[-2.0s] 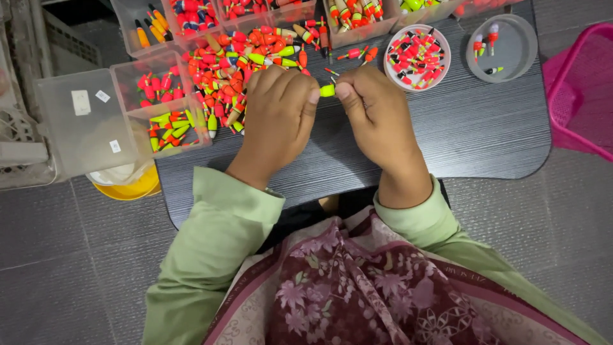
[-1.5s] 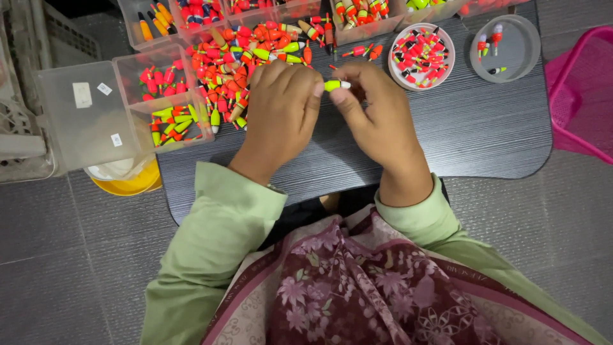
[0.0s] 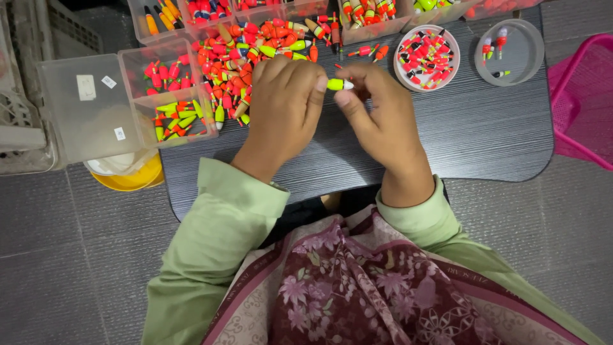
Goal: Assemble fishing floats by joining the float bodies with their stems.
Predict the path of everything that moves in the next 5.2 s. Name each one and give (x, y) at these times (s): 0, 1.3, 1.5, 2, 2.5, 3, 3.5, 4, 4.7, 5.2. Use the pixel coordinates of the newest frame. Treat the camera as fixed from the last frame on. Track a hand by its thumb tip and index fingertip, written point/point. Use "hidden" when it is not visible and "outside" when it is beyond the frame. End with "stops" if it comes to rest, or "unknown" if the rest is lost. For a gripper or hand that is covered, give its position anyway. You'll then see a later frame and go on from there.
left hand: (323, 80)/(321, 85) (313, 60)/(308, 28) (320, 63)/(314, 32) (329, 75)/(327, 67) (333, 76)/(326, 77) (329, 73)/(324, 80) (327, 70)/(320, 84) (328, 72)/(322, 83) stops
right hand: (339, 93)/(339, 75) (417, 41)/(413, 8) (396, 55)/(391, 25) (340, 80)/(340, 70) (346, 68)/(338, 71) (345, 74)/(349, 85) (336, 84)/(337, 59) (339, 80)/(338, 67) (336, 83)/(337, 71) (340, 83)/(343, 83)

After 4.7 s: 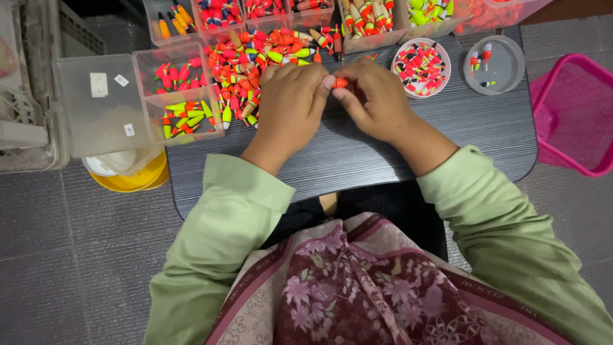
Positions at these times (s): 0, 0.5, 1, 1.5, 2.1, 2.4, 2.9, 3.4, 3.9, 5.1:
orange float: hidden hidden hidden hidden hidden hidden (293, 75) (300, 71) (300, 69) (310, 69)
short yellow and white float body: hidden hidden hidden (310, 87) (297, 96) (293, 90) (305, 93) (316, 96) (326, 99) (326, 99)
left hand: (331, 78)/(322, 89) (332, 80)/(322, 91) (336, 79)/(325, 91) (309, 97)/(307, 81) (264, 85)/(267, 77) (253, 83)/(255, 74) (283, 75)/(276, 81) (282, 77)/(285, 79) (282, 75)/(286, 84) (297, 67)/(295, 70)
right hand: (337, 90)/(337, 78) (341, 89)/(343, 90) (342, 87)/(345, 94) outside (308, 98)/(307, 85) (298, 89)/(284, 73) (291, 79)/(287, 66) (292, 80)/(296, 59) (300, 74)/(302, 65) (311, 72)/(309, 68)

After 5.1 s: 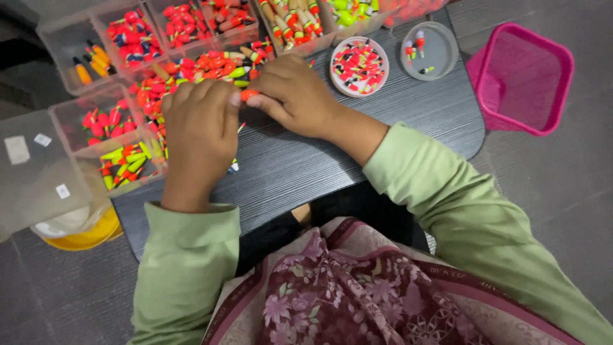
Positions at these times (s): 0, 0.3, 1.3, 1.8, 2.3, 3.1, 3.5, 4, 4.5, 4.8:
orange float: (249, 96) (252, 94) (247, 94) (265, 69) hidden hidden hidden hidden hidden hidden
left hand: (234, 97)/(234, 99) (240, 94)/(239, 97) (232, 98)/(234, 101) (241, 93)/(240, 88) (219, 103)/(230, 101) (245, 93)/(244, 96) (244, 95)/(244, 99) (245, 95)/(246, 100) (244, 95)/(246, 97) (250, 99)/(250, 102)
right hand: (250, 100)/(248, 94) (254, 98)/(250, 92) (248, 105)/(247, 83) (282, 63)/(286, 71) unknown

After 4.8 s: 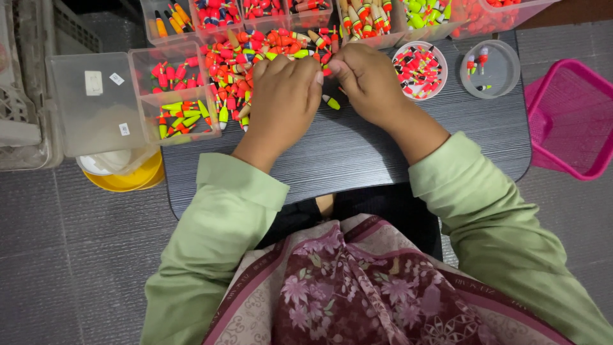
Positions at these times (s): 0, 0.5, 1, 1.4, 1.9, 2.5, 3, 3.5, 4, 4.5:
yellow and white float with orange stem: hidden hidden hidden hidden hidden hidden hidden hidden (311, 77) (320, 63)
left hand: (317, 77)/(315, 81) (308, 75)/(310, 79) (313, 74)/(312, 77) (312, 71)/(311, 76) (312, 73)/(311, 76) (312, 77)/(312, 80) (318, 81)/(318, 83) (290, 76)/(295, 60) (297, 76)/(295, 72) (297, 66)/(297, 66)
right hand: (334, 63)/(334, 71) (326, 73)/(325, 65) (329, 68)/(329, 68) (329, 70)/(331, 68) (327, 71)/(329, 69) (331, 68)/(332, 72) (336, 64)/(338, 70) (433, 49)/(438, 51) (312, 85)/(313, 67) (316, 69)/(320, 60)

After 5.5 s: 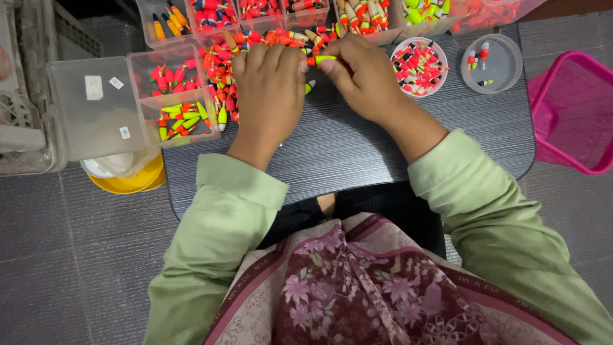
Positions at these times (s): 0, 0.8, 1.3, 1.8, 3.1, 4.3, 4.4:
yellow and white float with orange stem: (323, 59) (322, 62) (323, 61) (320, 63) (328, 67) (286, 138) (288, 144)
left hand: (298, 68)/(299, 69) (297, 69)/(298, 69) (300, 68)/(299, 69) (302, 70)/(301, 72) (306, 79)/(307, 77) (282, 151)/(274, 139) (273, 145)/(277, 146)
right hand: (325, 61)/(327, 62) (318, 70)/(321, 57) (323, 65)/(324, 61) (326, 63)/(329, 60) (331, 69)/(331, 71) (286, 138)/(284, 128) (285, 147)/(281, 137)

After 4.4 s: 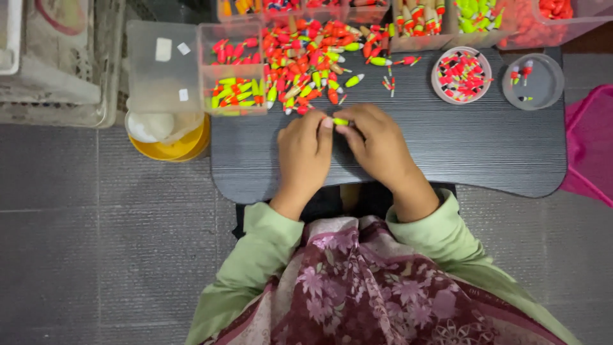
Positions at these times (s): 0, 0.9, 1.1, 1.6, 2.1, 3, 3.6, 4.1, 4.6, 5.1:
yellow and white float with orange stem: (340, 122) (374, 110) (377, 115) (375, 112) (377, 114) (379, 113) (379, 113) (378, 114) hidden hidden
left hand: (328, 120)/(329, 123) (358, 120)/(361, 118) (361, 122)/(365, 120) (361, 118)/(362, 118) (361, 119)/(364, 118) (361, 117)/(364, 117) (361, 117)/(364, 117) (359, 120)/(362, 114) (240, 142)/(223, 133) (309, 132)/(322, 122)
right hand: (337, 125)/(335, 115) (376, 114)/(374, 97) (372, 120)/(370, 111) (374, 123)/(372, 105) (375, 119)/(375, 108) (376, 121)/(377, 109) (376, 120)/(376, 107) (378, 114)/(374, 112) (303, 95)/(296, 80) (297, 90)/(293, 81)

